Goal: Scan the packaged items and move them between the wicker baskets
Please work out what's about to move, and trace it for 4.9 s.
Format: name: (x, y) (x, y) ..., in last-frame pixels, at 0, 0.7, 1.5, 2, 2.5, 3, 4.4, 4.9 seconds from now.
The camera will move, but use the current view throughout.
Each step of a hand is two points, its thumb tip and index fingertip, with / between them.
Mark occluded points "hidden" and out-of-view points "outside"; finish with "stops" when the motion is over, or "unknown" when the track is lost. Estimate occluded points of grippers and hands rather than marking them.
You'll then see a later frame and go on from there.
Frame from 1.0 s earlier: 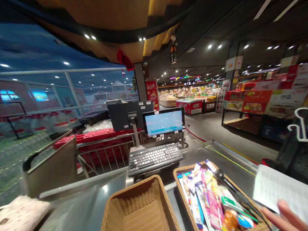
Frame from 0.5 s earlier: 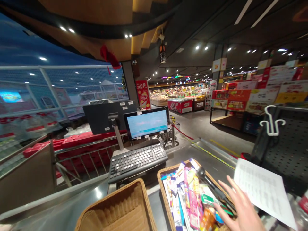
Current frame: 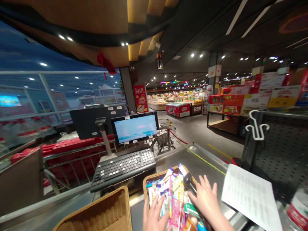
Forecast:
black handheld barcode scanner: (188, 180) (188, 180) (190, 174) (171, 185) (143, 204) (134, 212) (133, 201) (150, 191)
pink candy tube: hidden hidden (154, 202) (131, 184) (82, 202) (47, 219) outside outside
left hand: (166, 220)/(167, 216) (173, 184)/(175, 182) (148, 189)/(144, 194) (130, 180)/(131, 181) (107, 192)/(109, 190) (94, 198)/(99, 196) outside outside
right hand: (190, 190)/(196, 184) (190, 185)/(191, 181) (192, 181)/(191, 179) (172, 197)/(172, 180) (150, 220)/(143, 199) (141, 228)/(134, 204) (133, 218)/(133, 200) (148, 205)/(150, 196)

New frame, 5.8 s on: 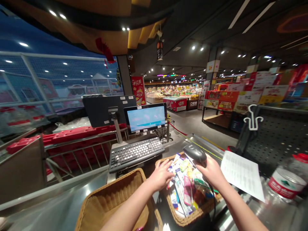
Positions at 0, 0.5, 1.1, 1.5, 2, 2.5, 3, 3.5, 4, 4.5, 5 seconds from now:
black handheld barcode scanner: (195, 154) (186, 146) (178, 147) (183, 149) (177, 149) (147, 161) (138, 168) (138, 168) (144, 169) (148, 174) (154, 168)
white and blue stick packet: hidden hidden hidden (173, 176) (157, 167) (112, 160) (103, 172) (96, 180) (118, 196) (122, 214) hidden
left hand: (171, 181)/(174, 178) (172, 185)/(175, 182) (168, 190)/(169, 186) (167, 191)/(168, 188) (149, 164)/(151, 166) (119, 154)/(123, 155) (112, 162)/(117, 163) (111, 166)/(115, 168) (118, 188)/(121, 191) (116, 218)/(118, 222) unknown
right hand: (196, 162)/(195, 157) (185, 154)/(184, 153) (178, 154)/(176, 153) (181, 157)/(180, 156) (176, 156)/(175, 152) (149, 172)/(145, 160) (142, 179)/(135, 167) (140, 178)/(135, 166) (146, 176)/(144, 169) (151, 183)/(149, 181) (156, 177)/(155, 177)

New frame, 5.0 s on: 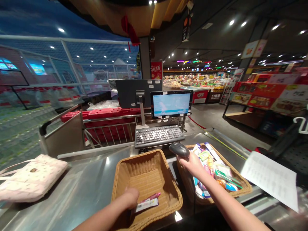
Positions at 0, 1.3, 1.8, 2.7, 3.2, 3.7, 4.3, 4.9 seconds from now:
black handheld barcode scanner: (179, 150) (214, 146) (199, 146) (183, 154) (180, 156) (177, 158) (167, 163) (169, 163)
white and blue stick packet: hidden (197, 149) (182, 149) (170, 146) (166, 148) (157, 155) (146, 177) (144, 191)
right hand: (181, 158)/(180, 158) (217, 154)/(213, 150) (202, 153)/(200, 153) (189, 164)/(181, 151) (186, 166)/(178, 158) (182, 167)/(176, 160) (172, 172)/(167, 166) (175, 172)/(169, 168)

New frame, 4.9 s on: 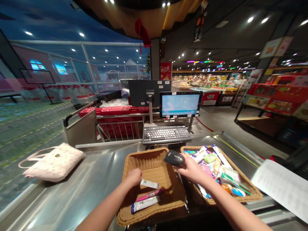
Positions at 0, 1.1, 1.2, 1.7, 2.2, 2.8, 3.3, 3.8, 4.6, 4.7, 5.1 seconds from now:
black handheld barcode scanner: (175, 159) (227, 152) (228, 153) (228, 152) (228, 152) (228, 154) (225, 153) (219, 149) (196, 147) (194, 147) (188, 148)
flat pink snack packet: (216, 171) (216, 171) (216, 171) (216, 171) (215, 173) (211, 162) (207, 157) (201, 146) (182, 138) (180, 138) (171, 139)
left hand: (140, 181)/(141, 181) (201, 166)/(199, 163) (201, 166)/(199, 165) (202, 166)/(203, 167) (201, 165)/(202, 168) (196, 154)/(197, 158) (191, 150)/(192, 154) (185, 140)/(186, 144) (170, 134)/(172, 138) (169, 135)/(170, 138) (162, 136)/(164, 139)
right hand: (180, 168)/(175, 164) (230, 161)/(226, 157) (232, 161)/(228, 157) (232, 161)/(227, 157) (233, 162)/(228, 158) (232, 163)/(228, 158) (230, 162)/(225, 157) (222, 159)/(217, 150) (201, 155)/(194, 146) (199, 156)/(192, 146) (192, 156)/(186, 146)

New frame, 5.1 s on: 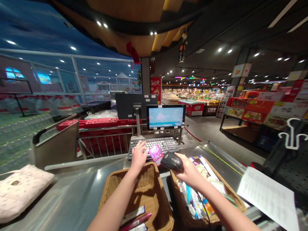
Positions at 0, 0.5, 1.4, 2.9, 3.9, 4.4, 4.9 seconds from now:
black handheld barcode scanner: (172, 162) (166, 164) (157, 169) (170, 163) (210, 156) (213, 156) (209, 150)
flat pink snack packet: (155, 153) (149, 159) (140, 179) (150, 201) stops
yellow striped lollipop: hidden hidden hidden hidden hidden (193, 166) (188, 158)
left hand: (147, 150)/(149, 153) (140, 154)/(142, 158) (130, 174)/(132, 179) (148, 184)/(150, 182) (201, 187)/(200, 188) (201, 182)/(203, 181) (181, 168)/(182, 170)
right hand: (177, 171)/(170, 160) (170, 172)/(164, 165) (162, 177)/(155, 168) (174, 172)/(169, 164) (214, 166)/(210, 160) (218, 166)/(212, 157) (211, 158)/(207, 153)

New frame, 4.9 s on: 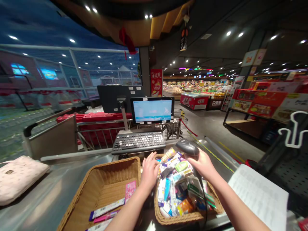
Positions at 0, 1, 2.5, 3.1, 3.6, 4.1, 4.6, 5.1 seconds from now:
black handheld barcode scanner: (188, 148) (139, 152) (127, 164) (122, 168) (119, 174) (128, 171) (156, 158) (182, 150)
yellow striped lollipop: (168, 155) (120, 148) (106, 164) (109, 181) hidden hidden hidden (111, 198)
left hand: (158, 165)/(159, 168) (112, 161)/(115, 164) (96, 177)/(99, 179) (98, 190)/(102, 190) unknown
right hand: (187, 157)/(186, 151) (139, 161)/(139, 153) (126, 175)/(127, 167) (122, 179)/(122, 173) (120, 185)/(119, 179) (129, 182)/(128, 179) (155, 168)/(155, 164) (179, 159)/(180, 153)

